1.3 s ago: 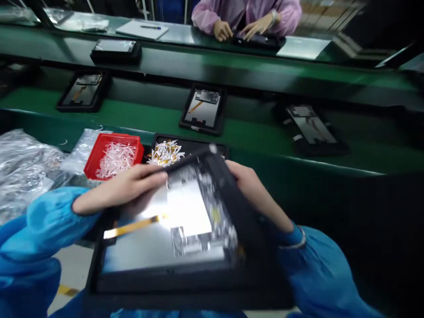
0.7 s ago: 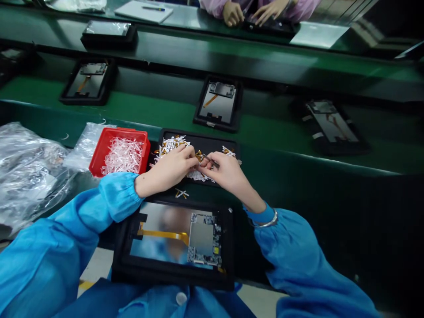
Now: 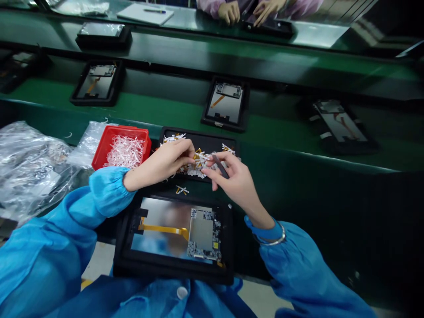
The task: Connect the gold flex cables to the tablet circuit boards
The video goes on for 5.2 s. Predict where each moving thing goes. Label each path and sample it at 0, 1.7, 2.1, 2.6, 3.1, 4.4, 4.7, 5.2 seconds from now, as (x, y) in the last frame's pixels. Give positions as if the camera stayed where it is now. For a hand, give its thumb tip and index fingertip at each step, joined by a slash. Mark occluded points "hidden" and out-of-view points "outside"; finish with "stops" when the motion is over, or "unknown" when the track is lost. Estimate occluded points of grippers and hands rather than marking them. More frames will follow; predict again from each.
metal tweezers: (221, 167) (229, 214) (225, 215) (241, 208) (260, 199) (243, 192) (245, 194) (248, 197)
small white and gold flex cable: (200, 162) (206, 204) (204, 203) (207, 204) (211, 206) (214, 207) stops
left hand: (192, 158)/(190, 161) (163, 172)/(168, 169) (189, 202)/(193, 201) (195, 206)/(201, 205) (196, 210)/(204, 205) (204, 221)/(212, 211) (201, 219)/(212, 211) (203, 219)/(210, 215)
right hand: (202, 168)/(209, 162) (219, 210)/(212, 207) (221, 213)/(210, 207) (218, 214)/(211, 207) (255, 188)/(251, 200) (222, 200)/(237, 195) (222, 200)/(239, 197) (228, 201)/(243, 201)

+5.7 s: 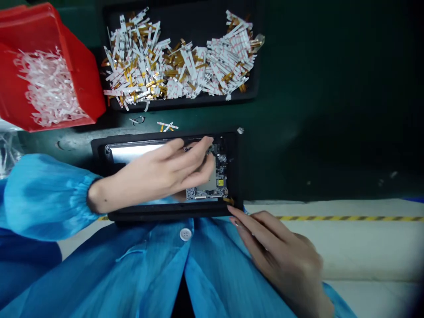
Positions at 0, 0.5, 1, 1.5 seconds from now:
metal tweezers: (257, 182) (248, 238) (249, 232) (246, 229)
left hand: (188, 162)/(207, 156) (210, 140)/(209, 133) (220, 197)/(217, 184) (212, 188)/(215, 194)
right hand: (241, 222)/(232, 209) (232, 219)/(229, 209) (228, 207)/(233, 209) (229, 205)/(230, 206)

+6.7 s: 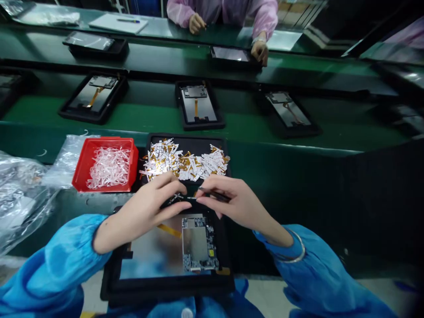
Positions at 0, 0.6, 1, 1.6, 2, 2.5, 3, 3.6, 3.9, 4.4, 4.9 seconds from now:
metal tweezers: (216, 195) (224, 199) (220, 214) (225, 205) (228, 199) (231, 192) (230, 192) (230, 193) (235, 195) (262, 291) (252, 305)
small white and gold flex cable: (189, 198) (196, 208) (199, 211) (195, 213) (197, 213) (206, 215) stops
left hand: (187, 202)/(184, 198) (191, 207)/(192, 216) (131, 177)/(139, 181) (178, 209)/(189, 207) (181, 212)/(191, 211) (193, 215)/(207, 208) (205, 214)/(203, 208) (193, 228)/(205, 216) (195, 224)/(206, 218) (194, 229)/(209, 219) (216, 258)/(211, 260)
right hand: (198, 199)/(198, 200) (203, 206)/(199, 206) (210, 207)/(202, 208) (207, 208)/(200, 209) (215, 218)/(202, 211) (217, 196)/(226, 192) (216, 197)/(228, 192) (215, 200)/(227, 194) (221, 198)/(232, 196) (235, 277)/(241, 279) (234, 282)/(232, 282)

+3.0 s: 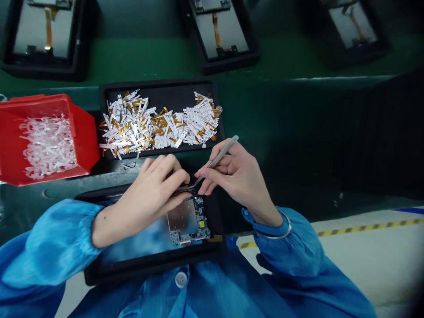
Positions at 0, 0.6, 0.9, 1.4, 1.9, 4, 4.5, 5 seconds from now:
open tablet in black tray: (154, 228) (154, 228) (154, 228) (154, 228) (154, 228) (149, 228) (180, 167) (220, 91)
open tablet in black tray: (351, 25) (351, 25) (351, 25) (351, 25) (351, 25) (351, 25) (351, 25) outside
metal tweezers: (216, 161) (216, 161) (222, 164) (250, 258) (238, 272) (256, 192) (324, 45) (391, 32)
left hand: (186, 190)/(184, 182) (172, 209)/(186, 193) (173, 205)/(188, 194) (172, 211)/(191, 196) (201, 234)/(195, 236) (173, 236)/(194, 231) unknown
right hand: (196, 171)/(214, 160) (194, 176)/(212, 163) (203, 171)/(219, 166) (222, 247)/(229, 248) (221, 251)/(218, 254) (250, 202)/(246, 188) outside/(324, 12) outside

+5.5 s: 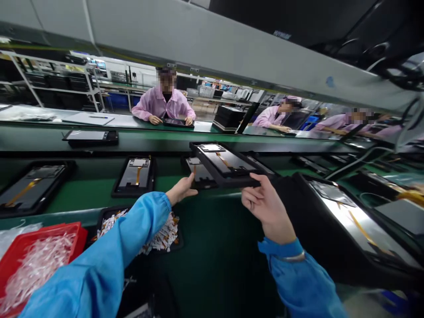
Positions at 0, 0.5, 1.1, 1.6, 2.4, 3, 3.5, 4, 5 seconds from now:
open tablet in black tray: (223, 162) (198, 186) stops
open tablet in black tray: (199, 172) (114, 295) outside stops
metal tweezers: (252, 204) hidden hidden (154, 243) (172, 298) hidden hidden hidden (173, 265)
small white and gold flex cable: hidden hidden hidden (137, 244) (151, 300) (149, 301) (150, 300) (152, 298) (156, 298)
right hand: (246, 172)/(263, 194) (161, 249)/(160, 255) (141, 230)/(139, 231) (137, 248)/(138, 249) (161, 292)/(156, 296) (158, 296)/(153, 300) (166, 292)/(159, 298) (169, 284)/(162, 290) (160, 279)/(173, 265)

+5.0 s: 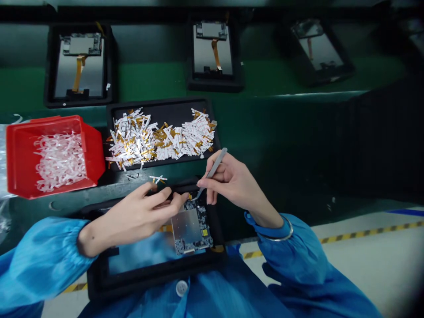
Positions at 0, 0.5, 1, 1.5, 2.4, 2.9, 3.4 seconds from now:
metal tweezers: (212, 172) (214, 173) (215, 172) (215, 172) (246, 257) (241, 280) (233, 275)
left hand: (167, 209)/(183, 199) (186, 201)/(186, 197) (175, 221)/(188, 206) (176, 217)/(188, 202) (173, 213)/(189, 205) (185, 202)/(191, 194) (174, 206)/(188, 198)
right hand: (195, 185)/(209, 172) (197, 184)/(213, 172) (197, 181)/(213, 171) (196, 183)/(211, 173) (227, 249)/(228, 250) (219, 260)/(221, 265) (219, 260)/(216, 264)

